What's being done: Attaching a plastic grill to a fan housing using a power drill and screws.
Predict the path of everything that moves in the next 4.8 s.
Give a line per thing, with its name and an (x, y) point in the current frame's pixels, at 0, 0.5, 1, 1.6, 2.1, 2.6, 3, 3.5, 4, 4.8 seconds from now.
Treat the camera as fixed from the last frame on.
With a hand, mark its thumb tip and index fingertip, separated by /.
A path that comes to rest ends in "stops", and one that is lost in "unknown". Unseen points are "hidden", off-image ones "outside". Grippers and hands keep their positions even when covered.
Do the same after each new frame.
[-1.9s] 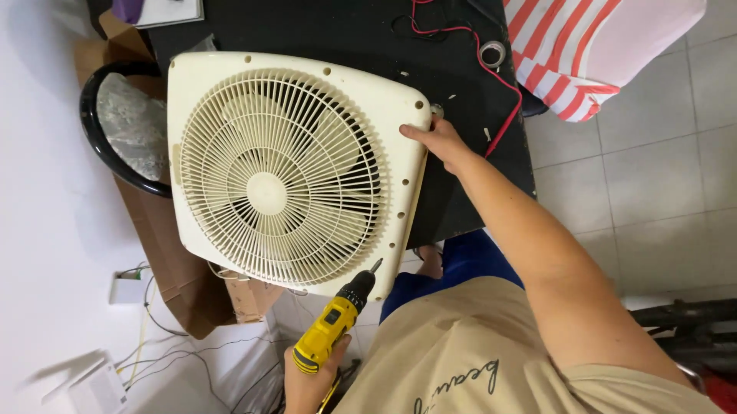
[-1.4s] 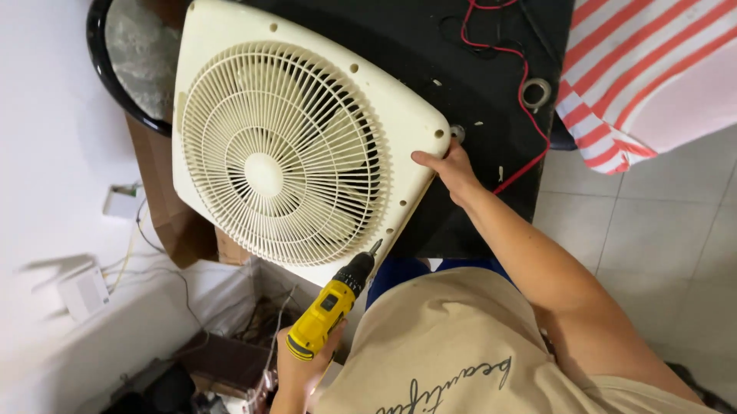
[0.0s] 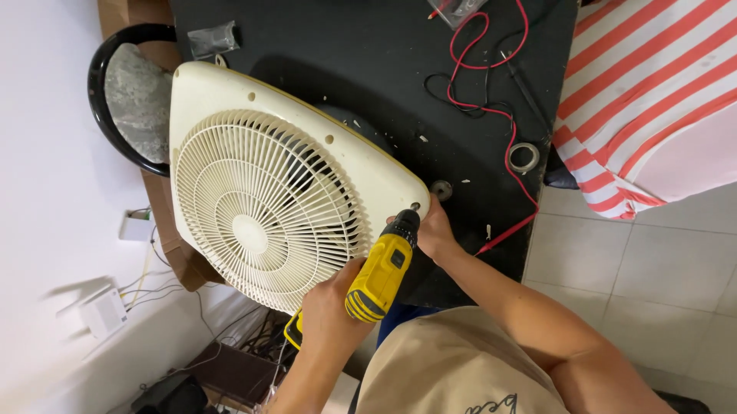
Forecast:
cream plastic box fan with grill: (282, 201) (286, 201) (279, 196) (276, 204) (288, 210) (311, 193) (315, 188) (307, 196) (296, 207) (292, 207)
yellow and black cordless drill: (380, 274) (397, 271) (401, 266) (365, 321) (336, 370) (350, 371) (361, 362) (355, 369) (355, 349) (347, 327)
left hand: (376, 296)/(369, 272) (382, 288)/(372, 276) (387, 287)/(376, 274) (354, 347)/(345, 317) (336, 390)/(331, 361) (357, 398)/(340, 382) (366, 390)/(349, 361) (364, 396)/(344, 366) (368, 378)/(349, 351) (340, 362)/(336, 336)
right hand: (390, 222)/(411, 190) (417, 192)/(405, 195) (422, 190)/(408, 204) (406, 218)/(417, 190) (415, 211)/(423, 188) (426, 190)/(432, 171) (422, 183)/(432, 174) (421, 193)/(440, 178) (408, 202)/(426, 182) (400, 203)/(422, 182)

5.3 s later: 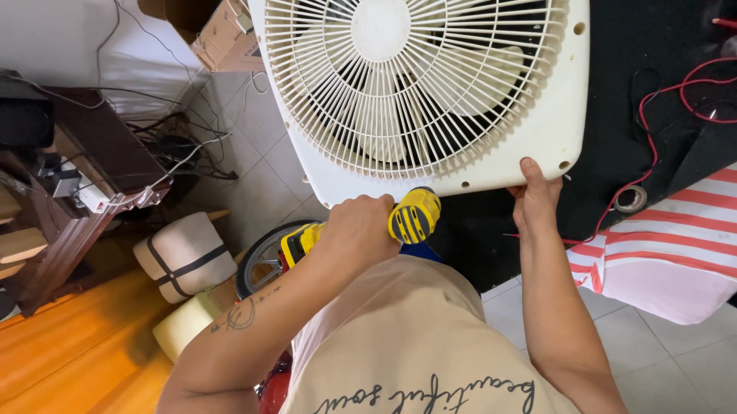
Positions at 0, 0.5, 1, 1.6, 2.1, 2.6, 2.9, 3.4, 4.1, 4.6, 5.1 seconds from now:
cream plastic box fan with grill: (403, 52) (416, 50) (418, 50) (420, 47) (398, 49) (424, 37) (438, 31) (433, 45) (430, 49) (425, 48) (423, 47)
yellow and black cordless drill: (412, 217) (385, 239) (393, 230) (405, 228) (436, 215) (441, 204) (419, 228) (372, 249) (397, 233) (406, 228) (412, 221)
left hand: (383, 238)/(385, 214) (371, 271)/(369, 239) (376, 261)/(375, 236) (382, 252)/(382, 231) (411, 240)/(407, 228) (415, 231)/(412, 214) (396, 248)/(392, 234) (362, 279)/(358, 258) (380, 258)/(377, 244) (381, 247)/(383, 232) (382, 237)/(384, 223)
right hand: (522, 153)/(539, 151) (527, 152)/(548, 155) (531, 154)/(544, 150) (530, 152)/(547, 150) (510, 147)/(524, 121) unknown

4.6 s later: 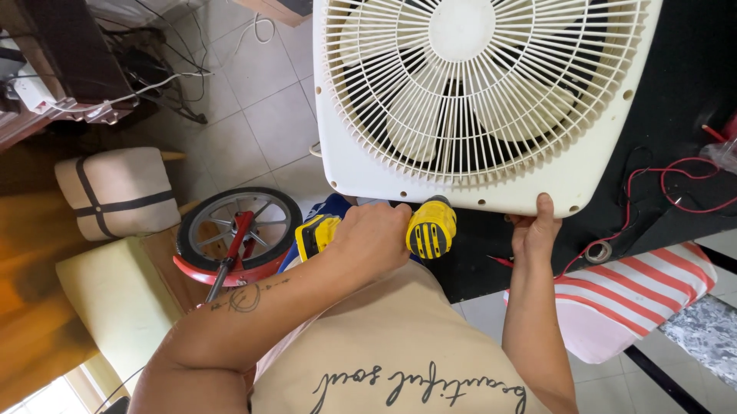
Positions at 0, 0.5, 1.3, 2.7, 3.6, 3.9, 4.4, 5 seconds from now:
cream plastic box fan with grill: (474, 60) (472, 58) (471, 57) (456, 39) (486, 47) (504, 46) (484, 47) (471, 45)
yellow and black cordless drill: (430, 229) (439, 224) (438, 221) (388, 202) (561, 247) (541, 248) (483, 227) (514, 95)
left hand: (401, 242)/(403, 227) (406, 232)/(408, 218) (410, 238)/(408, 218) (387, 227)/(380, 217) (536, 261)/(554, 233) (531, 266)/(532, 244) (490, 250)/(487, 223) (500, 96)/(527, 74)
right hand: (543, 189)/(550, 186) (540, 188)/(550, 188) (537, 189)/(548, 187) (528, 197)/(544, 191) (511, 203)/(539, 191) (522, 215)/(562, 188) (537, 217)/(563, 193) (562, 150)/(588, 125)

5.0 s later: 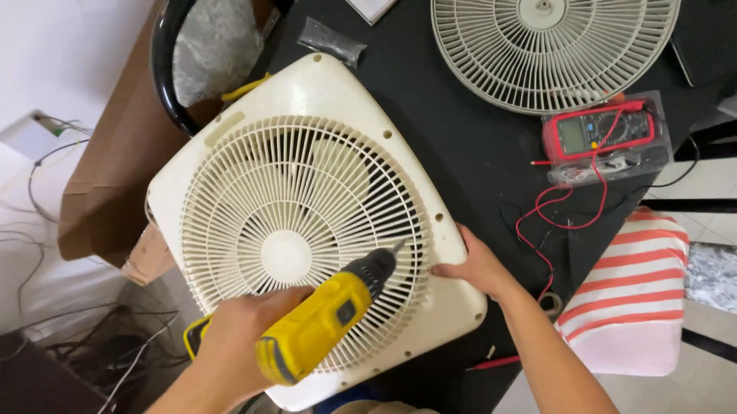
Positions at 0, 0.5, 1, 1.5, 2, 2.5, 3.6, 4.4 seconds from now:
cream plastic box fan with grill: (309, 239) (311, 227) (337, 229) (356, 236) (365, 237) (363, 227) (317, 218) (308, 217)
yellow and black cordless drill: (319, 324) (387, 258) (414, 255) (424, 258) (432, 265) (437, 250) (397, 275) (392, 279)
left hand: (309, 334)/(318, 303) (353, 256)/(353, 249) (380, 253)/(382, 238) (397, 252)/(402, 239) (413, 262)/(412, 247) (420, 251)/(417, 240) (364, 280)/(363, 254) (357, 286)/(353, 266)
right hand: (432, 268)/(445, 223) (431, 271)/(446, 224) (433, 275)/(447, 226) (431, 279)/(445, 229) (429, 280)/(444, 232) (427, 282)/(444, 238) (428, 285)/(433, 258) (427, 277)/(428, 250)

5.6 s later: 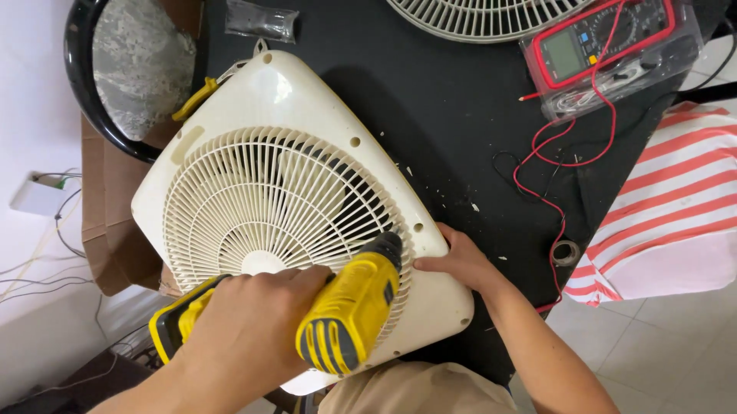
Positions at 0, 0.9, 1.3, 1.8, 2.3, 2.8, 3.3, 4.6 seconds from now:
cream plastic box fan with grill: (294, 230) (277, 236) (283, 246) (295, 272) (294, 272) (302, 250) (293, 249) (306, 279)
yellow and black cordless drill: (351, 308) (274, 379) outside outside outside (485, 377) outside (475, 163)
left hand: (324, 333)/(314, 305) (273, 395)/(288, 364) outside/(354, 395) outside outside outside/(469, 404) outside outside/(486, 397)
right hand: (416, 263)/(418, 230) (466, 302)/(453, 276) (457, 298)/(446, 284) (454, 284)/(444, 283) (453, 272)/(449, 269) (444, 289)/(439, 271) (458, 284)/(452, 278) (447, 138)/(438, 133)

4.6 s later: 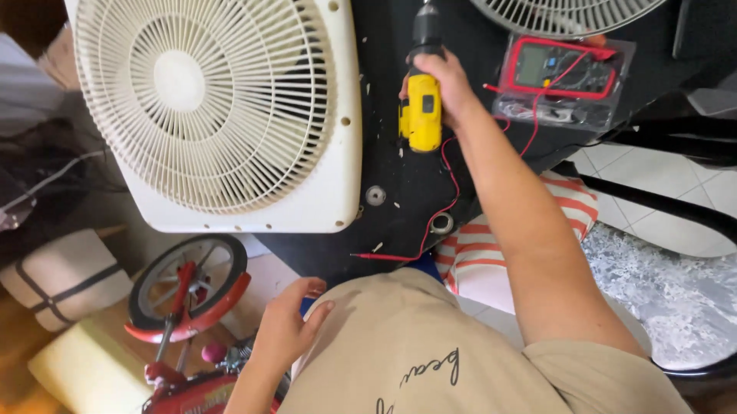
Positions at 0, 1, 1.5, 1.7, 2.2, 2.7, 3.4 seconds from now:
red multimeter test probe with lead: (386, 258) (405, 260) (364, 277) (342, 272) (348, 242) (346, 257) (353, 247)
left hand: (330, 304)/(325, 289) (381, 255)/(387, 252) (343, 267)/(342, 265) (340, 259)/(338, 258) (347, 234)/(346, 233) (348, 241)/(343, 242) (350, 236)/(348, 240)
right hand: (415, 66)/(411, 62) (482, 171)/(484, 169) (383, 240)/(376, 231) (374, 247)/(370, 238) (369, 229)/(378, 179) (362, 245)/(369, 173) (361, 248)/(367, 177)

